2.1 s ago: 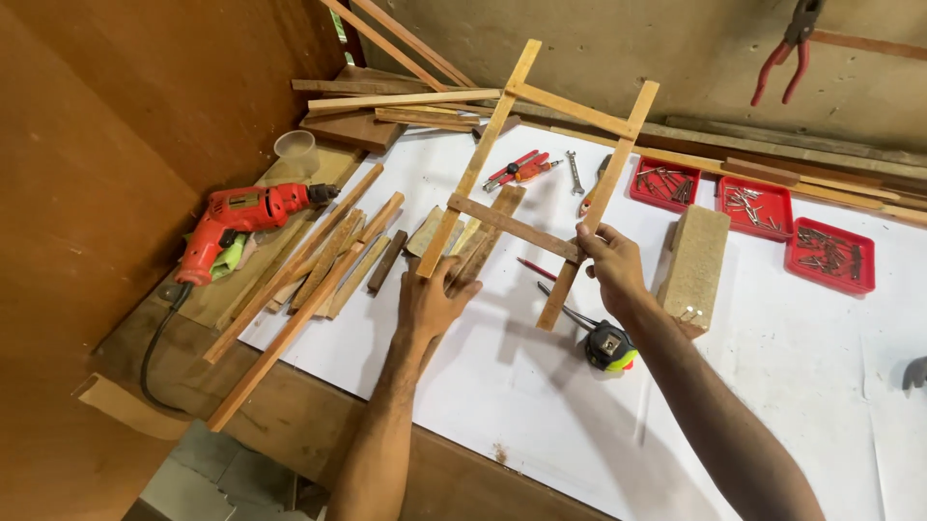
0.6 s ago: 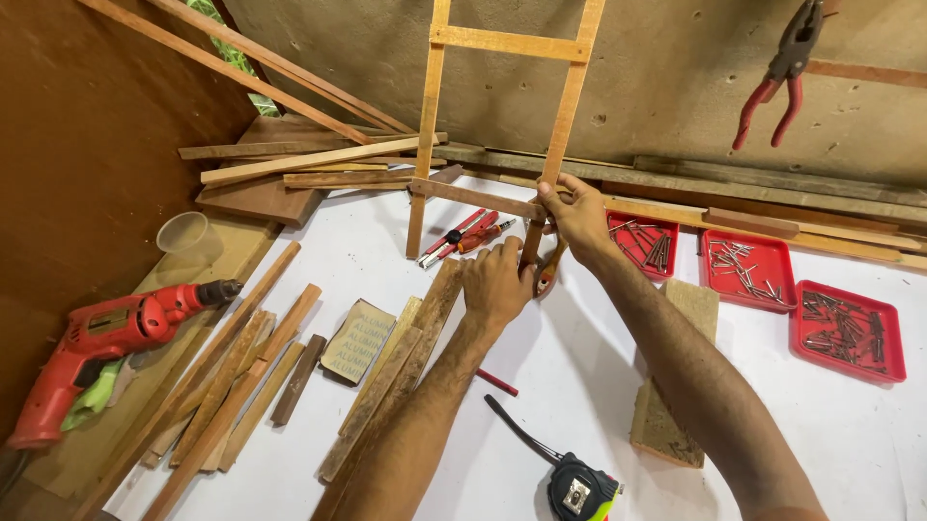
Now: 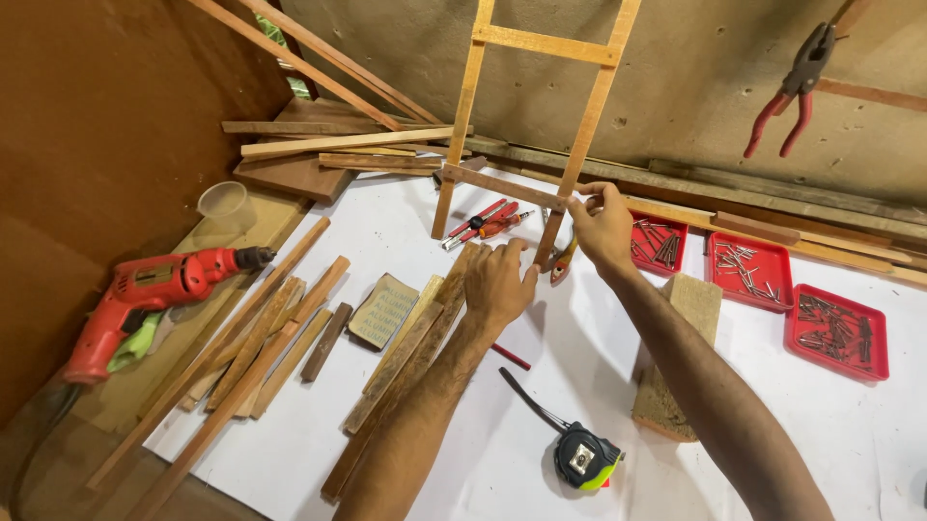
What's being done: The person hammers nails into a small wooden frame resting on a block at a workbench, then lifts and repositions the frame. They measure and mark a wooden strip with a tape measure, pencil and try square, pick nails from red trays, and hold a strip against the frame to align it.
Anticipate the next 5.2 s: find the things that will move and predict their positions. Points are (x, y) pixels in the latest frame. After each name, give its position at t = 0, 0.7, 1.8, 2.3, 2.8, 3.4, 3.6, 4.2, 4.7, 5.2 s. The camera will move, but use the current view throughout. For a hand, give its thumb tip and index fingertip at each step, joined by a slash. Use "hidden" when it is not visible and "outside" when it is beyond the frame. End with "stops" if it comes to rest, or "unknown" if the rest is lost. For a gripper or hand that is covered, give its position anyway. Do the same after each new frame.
flat brown wooden strip: (406, 362) (406, 362) (427, 343) (416, 356) (409, 365) (403, 361) (401, 366) (483, 402) (651, 442) (746, 431)
flat brown wooden strip: (416, 368) (416, 368) (429, 363) (423, 362) (417, 370) (408, 361) (407, 364) (483, 383) (615, 375) (739, 365)
notched wooden block: (678, 355) (678, 355) (678, 355) (678, 355) (678, 355) (678, 355) (678, 355) (678, 355) (678, 355) (698, 355)
short tan wooden slat: (394, 368) (394, 368) (394, 368) (394, 368) (394, 368) (391, 349) (370, 360) stops
left hand: (536, 271)/(524, 248) (418, 360)/(397, 336) (424, 362)/(408, 347) (436, 383)/(414, 345) (428, 396)/(398, 338) (406, 380)/(388, 341) (408, 375)/(392, 333) (462, 414)/(446, 384) (599, 417)/(590, 386) (768, 486)/(709, 392)
right hand: (569, 201)/(580, 197) (450, 345)/(435, 314) (461, 331)/(435, 311) (455, 326)/(438, 312) (455, 324)/(436, 310) (443, 332)/(447, 314) (447, 340)/(455, 321) (533, 383)/(545, 374) (707, 426)/(710, 418) (843, 467)/(839, 462)

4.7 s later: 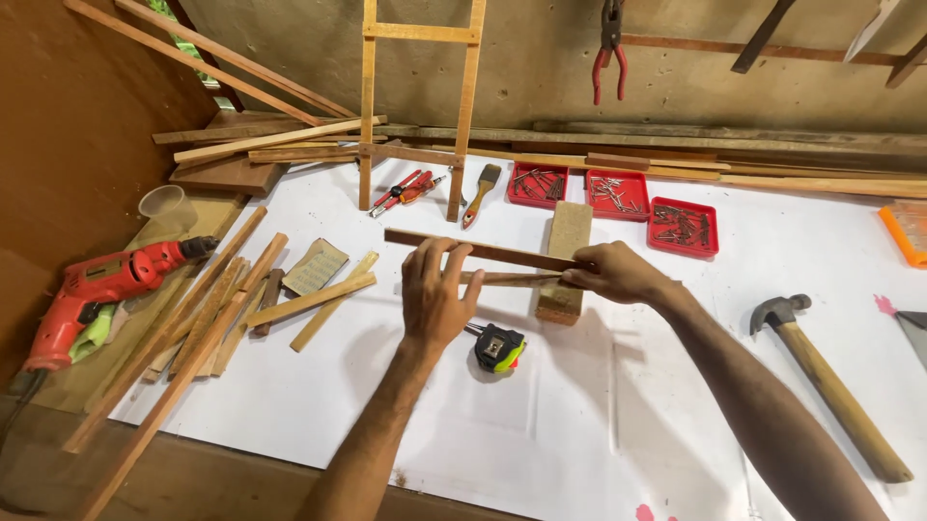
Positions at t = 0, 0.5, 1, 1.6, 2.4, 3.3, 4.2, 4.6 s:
flat brown wooden strip: (514, 279) (590, 277) (619, 314) (635, 288) (580, 265) (672, 367) (631, 174) (622, 171)
flat brown wooden strip: (495, 253) (593, 243) (624, 274) (667, 267) (613, 260) (722, 362) (717, 341) (717, 341)
notched wooden block: (565, 258) (572, 248) (618, 297) (589, 270) (497, 250) stops
red tray of rusty nails: (682, 227) (682, 227) (682, 227) (682, 227) (682, 227) (682, 227) (700, 199) (706, 189)
left hand: (480, 274)/(467, 249) (612, 311)/(564, 256) (647, 371)/(619, 310) (615, 325)/(600, 268) (612, 308)/(583, 264) (668, 384)/(672, 337) (635, 197)/(625, 159) (623, 190)/(616, 154)
right hand: (564, 277)/(571, 276) (659, 290)/(663, 292) (697, 325)/(694, 330) (680, 326)/(674, 321) (613, 311)/(609, 306) (704, 379)/(700, 387) (710, 222)/(715, 219) (694, 212)/(702, 202)

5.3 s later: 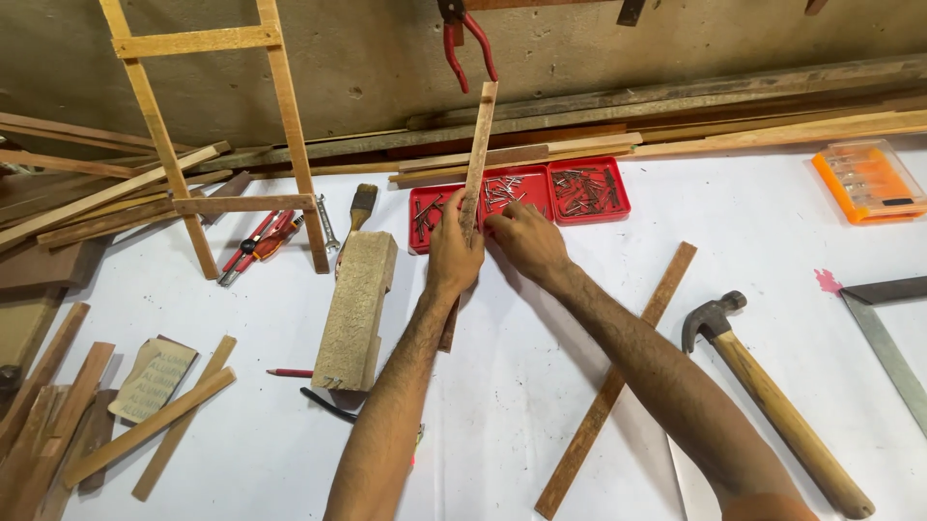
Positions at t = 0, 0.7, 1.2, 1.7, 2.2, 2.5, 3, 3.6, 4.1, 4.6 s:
flat brown wooden strip: (468, 214) (473, 210) (477, 214) (476, 216) (477, 216) (464, 260) (304, 376) (263, 405) (261, 413) (247, 419)
short red pencil: (290, 373) (290, 373) (290, 373) (290, 373) (290, 373) (290, 373) (282, 372) (274, 371) (258, 347) (331, 370)
left hand: (475, 231)/(462, 188) (479, 227)/(472, 180) (482, 235)/(473, 187) (485, 233)/(473, 186) (486, 235)/(475, 189) (470, 286)/(455, 237) (273, 447)/(247, 409) (230, 461)/(202, 443) (236, 453)/(213, 441) outside/(352, 459)
right hand: (490, 236)/(491, 226) (491, 238)/(495, 228) (562, 233)/(569, 214) (555, 233)/(566, 225) (550, 234)/(564, 224) (495, 260)/(500, 245) (313, 365)/(315, 353) (262, 395)/(271, 385) (240, 372)/(249, 364) (307, 407)/(309, 393)

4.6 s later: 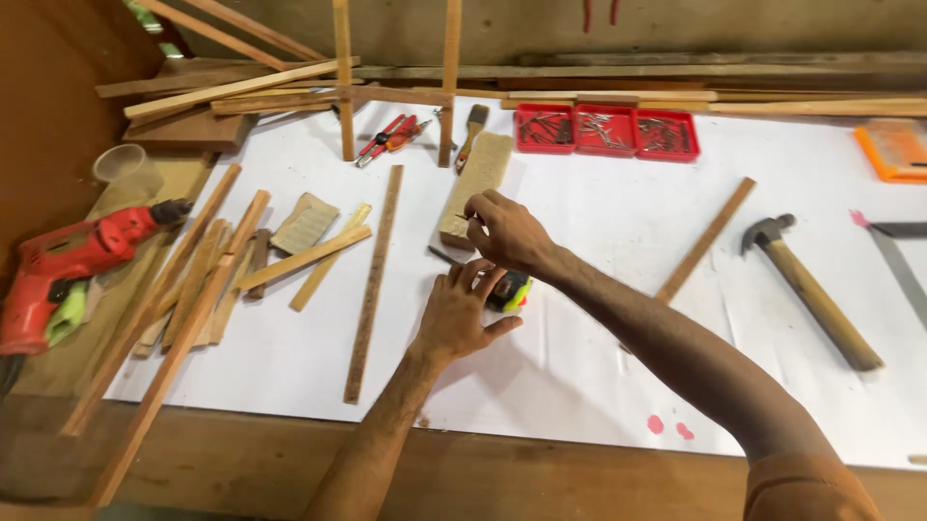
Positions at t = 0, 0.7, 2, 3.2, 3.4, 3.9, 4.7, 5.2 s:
flat brown wooden strip: (691, 260) (687, 273) (579, 270) (610, 252) (610, 252) (614, 240) (605, 244) (604, 247)
black and green tape measure: (507, 289) (549, 271) (612, 242) (633, 259) (609, 255) (586, 254) (585, 263) (588, 264)
short red pencil: (469, 219) (690, 272) (681, 227) (693, 240) (714, 233) (727, 203) (715, 215) (711, 216)
left hand: (520, 324)/(503, 264) (614, 287)/(594, 274) (682, 244)/(645, 241) (699, 249)/(683, 246) (666, 242)/(663, 248) (643, 232)/(626, 241) (634, 241)/(621, 242) (640, 243)/(645, 230)
right hand: (473, 222)/(472, 214) (694, 282)/(683, 278) (678, 235)/(671, 227) (692, 244)/(691, 251) (708, 231)/(704, 239) (720, 203)/(722, 209) (704, 216)/(713, 219) (702, 216)/(709, 219)

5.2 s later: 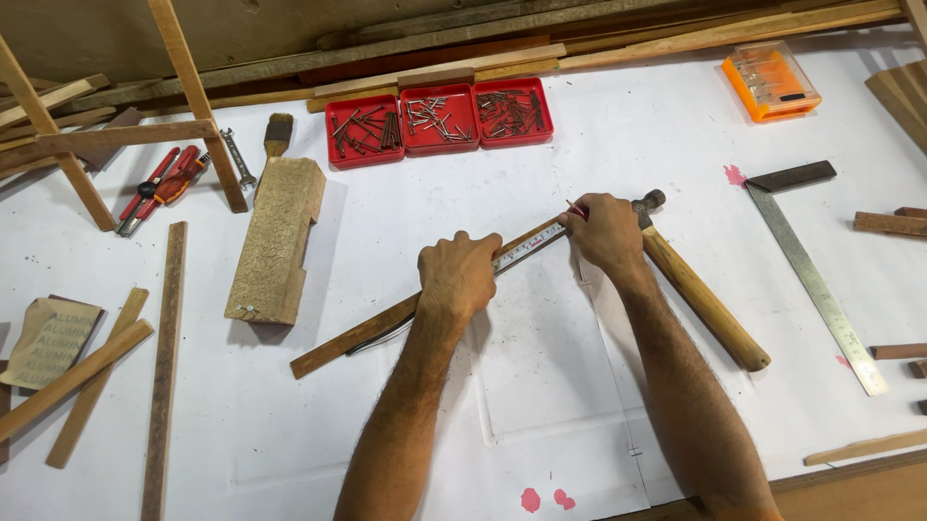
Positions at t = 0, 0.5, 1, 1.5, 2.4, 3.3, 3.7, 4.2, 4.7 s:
short red pencil: (577, 210) (576, 211) (575, 214) (557, 202) (530, 232) stops
left hand: (486, 278)/(491, 257) (490, 281)/(500, 263) (491, 275)/(487, 274) (500, 272)/(479, 285) stops
right hand: (560, 219)/(571, 219) (561, 219)/(571, 221) (560, 223)/(570, 224) (546, 205)/(541, 192) (510, 246)/(515, 247) stops

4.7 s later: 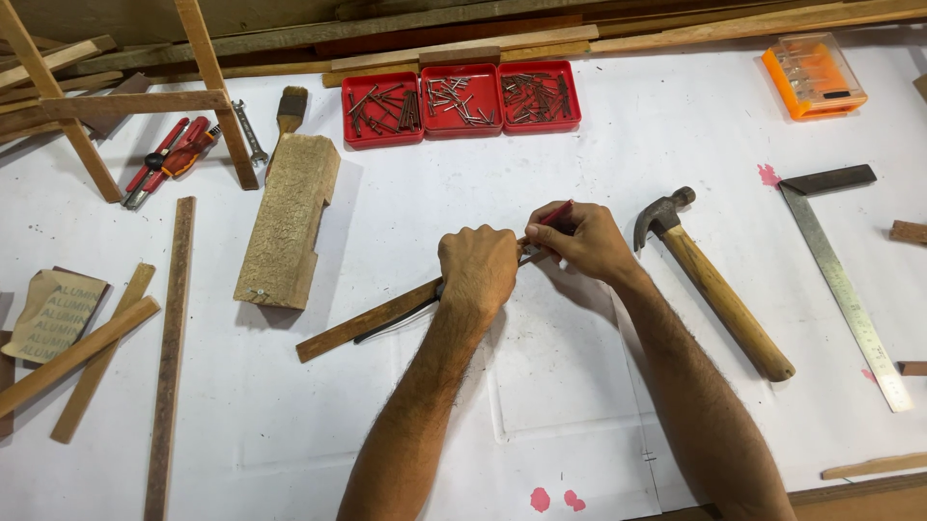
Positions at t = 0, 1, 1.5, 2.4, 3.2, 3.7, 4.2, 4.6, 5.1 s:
black and green tape measure: (469, 279) (466, 272) (460, 277) (377, 356) (363, 366) stops
short red pencil: (553, 219) (605, 206) (636, 196) (444, 346) hidden hidden hidden (873, 277) (649, 305)
steel try square: (834, 276) (834, 276) (834, 276) (834, 276) (834, 276) (844, 227) (842, 234) (800, 208) (583, 266)
left hand: (510, 269)/(493, 274) (514, 255)/(490, 270) (498, 262)/(515, 230) (389, 367)/(387, 349) (701, 374)/(702, 326) (814, 338)/(801, 281) (837, 324)/(817, 269) (696, 261)/(704, 229) (542, 232)/(537, 178)
right hand: (533, 231)/(532, 228) (580, 211)/(581, 195) (596, 202)/(601, 190) (426, 356)/(425, 333) (748, 327)/(764, 320) (895, 275)/(904, 271) (886, 268)/(916, 264) (854, 252)/(889, 248) (608, 286)/(627, 295)

